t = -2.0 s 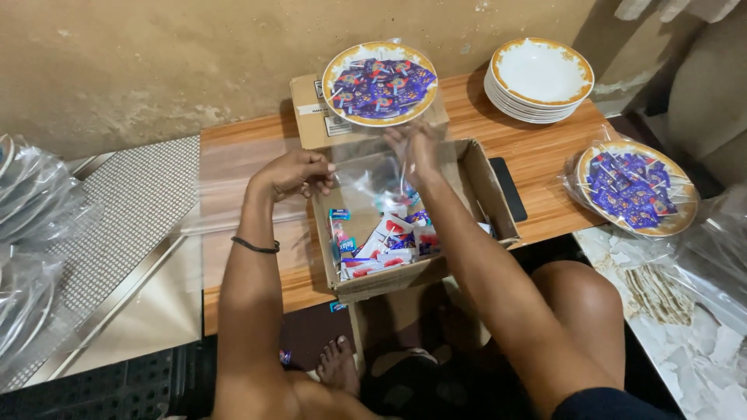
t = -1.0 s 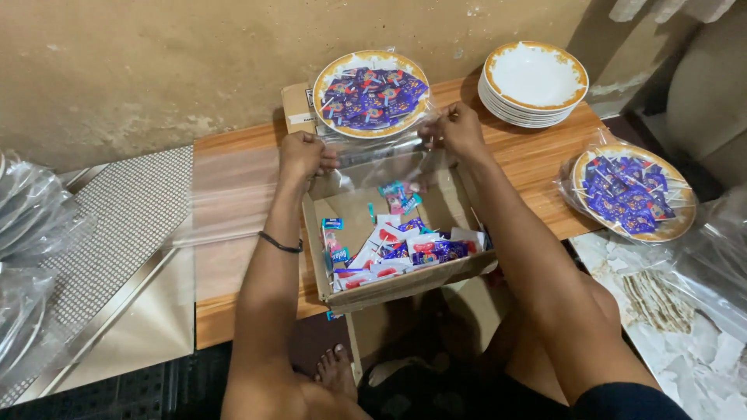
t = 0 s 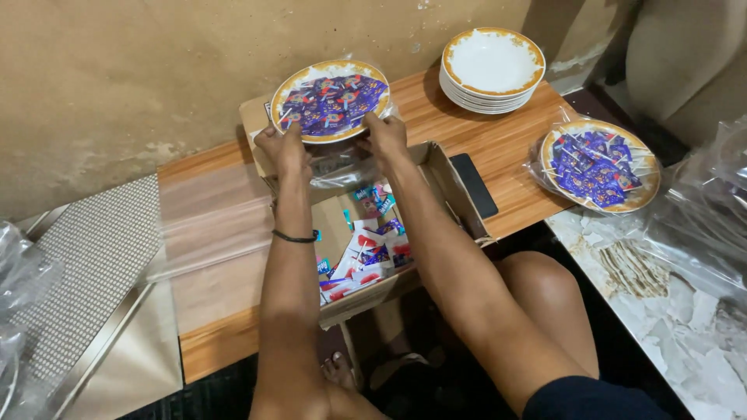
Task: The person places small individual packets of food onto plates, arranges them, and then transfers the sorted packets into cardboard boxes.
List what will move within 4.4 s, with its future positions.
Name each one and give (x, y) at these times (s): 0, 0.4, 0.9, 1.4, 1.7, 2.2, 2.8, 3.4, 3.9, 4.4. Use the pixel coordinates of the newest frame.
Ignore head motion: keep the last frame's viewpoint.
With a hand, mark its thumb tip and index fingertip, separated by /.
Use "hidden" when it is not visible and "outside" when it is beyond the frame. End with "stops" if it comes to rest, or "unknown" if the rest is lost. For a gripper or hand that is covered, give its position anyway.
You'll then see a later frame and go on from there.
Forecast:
gold-rimmed plate of purple lollipops in plastic wrap: (330, 102) (343, 79) (401, 51) (545, 92) (594, 119) (628, 140) (624, 151) (636, 155) (641, 147) (645, 149)
left hand: (292, 123)/(270, 127) (296, 105)/(267, 114) (329, 78)/(321, 104) (487, 96)/(471, 101) (538, 136)/(515, 116) (573, 147)/(555, 131) (566, 153)/(554, 128) (567, 166)/(570, 144) (594, 165)/(592, 141) (590, 159)/(583, 132)
right hand: (364, 118)/(374, 119) (380, 115)/(400, 89) (434, 87)/(434, 67) (564, 115)/(579, 109) (604, 151)/(625, 143) (622, 184)/(651, 183) (618, 200)/(641, 193) (621, 204)/(635, 182) (609, 168)/(625, 148) (610, 165)/(628, 145)

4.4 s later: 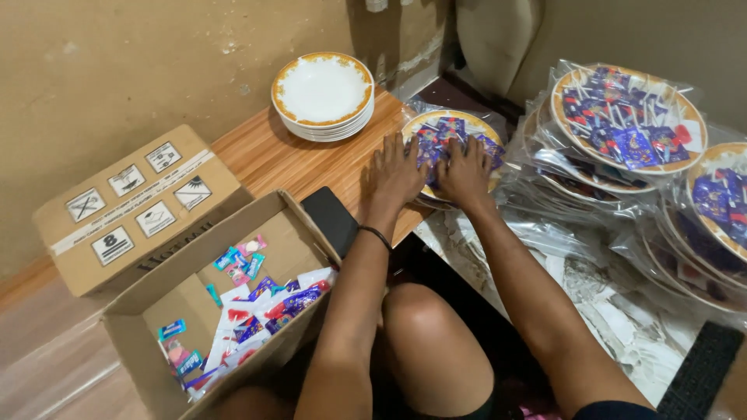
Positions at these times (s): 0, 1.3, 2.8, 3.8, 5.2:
gold-rimmed plate of purple lollipops in plastic wrap: (452, 149) (405, 200) stops
clear plastic bag: hidden (36, 419) outside outside outside
left hand: (423, 164)/(412, 139) outside outside outside outside
right hand: (441, 164)/(451, 141) outside outside outside outside

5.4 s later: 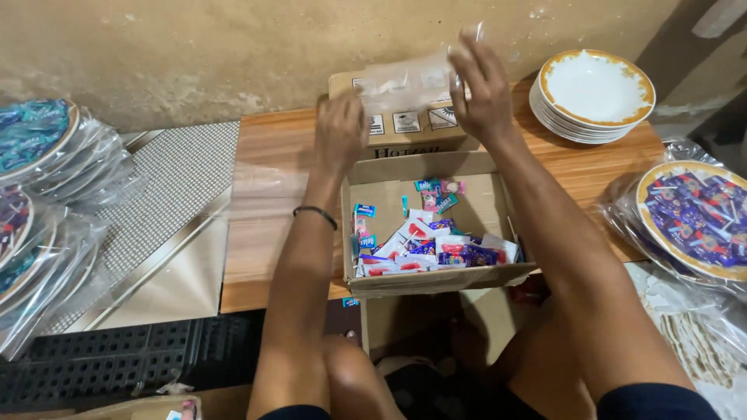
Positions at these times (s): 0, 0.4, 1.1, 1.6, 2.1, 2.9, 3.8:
clear plastic bag: (409, 82) (423, 130) (410, 27) (415, 92) (413, 95) (411, 95) (419, 87)
left hand: (360, 113)/(362, 102) (378, 170)/(381, 162) (366, 69)/(370, 66) (362, 121)/(363, 114) (371, 125)/(373, 123) (375, 123)/(380, 116) (364, 130)/(366, 122)
right hand: (456, 78)/(452, 56) (445, 164)/(443, 148) (468, 63)/(465, 24) (460, 118)/(464, 113) (449, 128)/(450, 123) (418, 127)/(438, 130) (474, 124)/(463, 106)

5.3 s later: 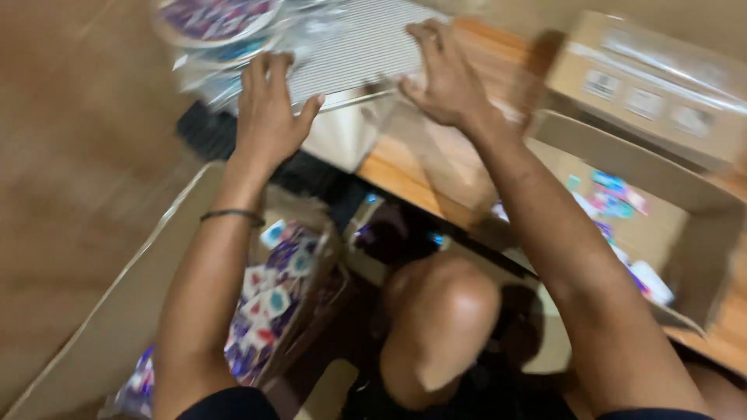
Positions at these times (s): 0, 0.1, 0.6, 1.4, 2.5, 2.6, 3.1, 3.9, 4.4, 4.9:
handful of purple and white lollipop packets: hidden hidden hidden (238, 307) (227, 291) (219, 283) (199, 262) (197, 245) (245, 160) (650, 77)
left hand: (319, 98)/(294, 59) (249, 141)/(221, 121) (208, 364)/(162, 330) (255, 335)/(228, 290) (212, 322)/(213, 291) (203, 316)/(205, 289) (179, 305)/(189, 294) (172, 286)/(184, 274) (214, 196)/(229, 186) (580, 108)/(595, 106)
right hand: (405, 83)/(413, 31) (314, 119)/(308, 79) (265, 268)/(272, 242) (252, 308)/(228, 271) (246, 281)/(236, 272) (243, 277)/(237, 269) (225, 262)/(228, 255) (219, 239)/(226, 237) (264, 161)/(270, 158) (653, 106)/(652, 97)

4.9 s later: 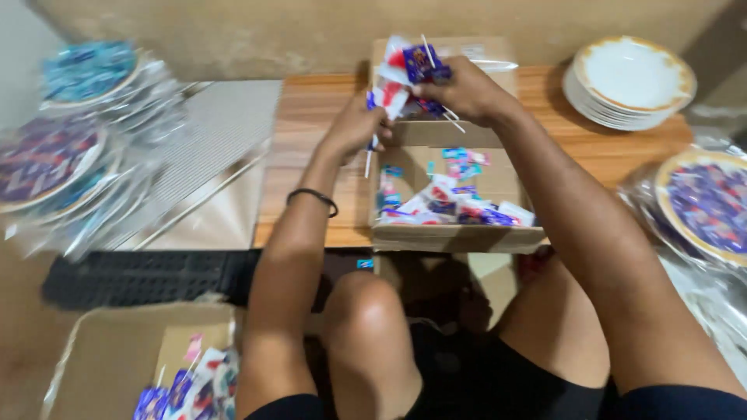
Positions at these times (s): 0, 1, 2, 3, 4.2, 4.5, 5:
handful of purple and white lollipop packets: (405, 82) (454, 178) hidden hidden hidden hidden hidden
left hand: (378, 117)/(388, 112) (442, 184)/(448, 155) (71, 327)/(2, 295) outside outside outside outside
right hand: (416, 98)/(414, 93) (462, 194)/(463, 159) (131, 272)/(89, 240) outside outside outside (110, 408)/(91, 404)

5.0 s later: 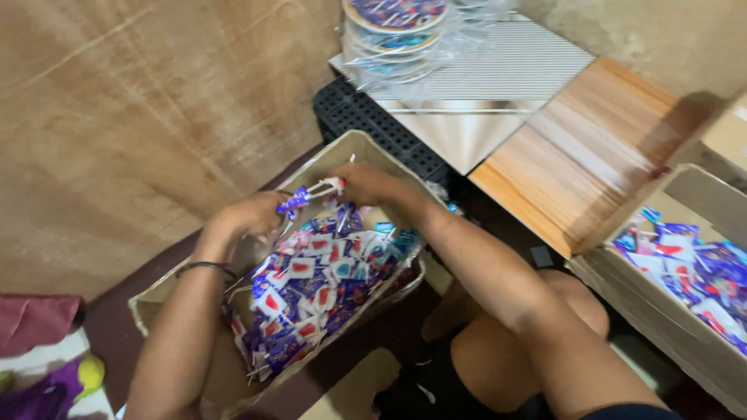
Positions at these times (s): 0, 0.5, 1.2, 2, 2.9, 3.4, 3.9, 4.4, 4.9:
handful of purple and white lollipop packets: (309, 198) (562, 114) outside outside hidden hidden hidden hidden hidden
left hand: (278, 221)/(289, 210) (493, 129)/(493, 136) (729, 271)/outside (746, 244)/outside (314, 175)/(303, 133) (301, 250)/(300, 215) (328, 305)/(320, 239) (306, 273)/(314, 234) (315, 287)/(309, 238)
right hand: (339, 206)/(330, 194) (585, 132)/(589, 121) outside outside (351, 155)/(330, 118) (323, 268)/(309, 222) (351, 277)/(320, 230) (352, 271)/(323, 229) (346, 266)/(330, 245)

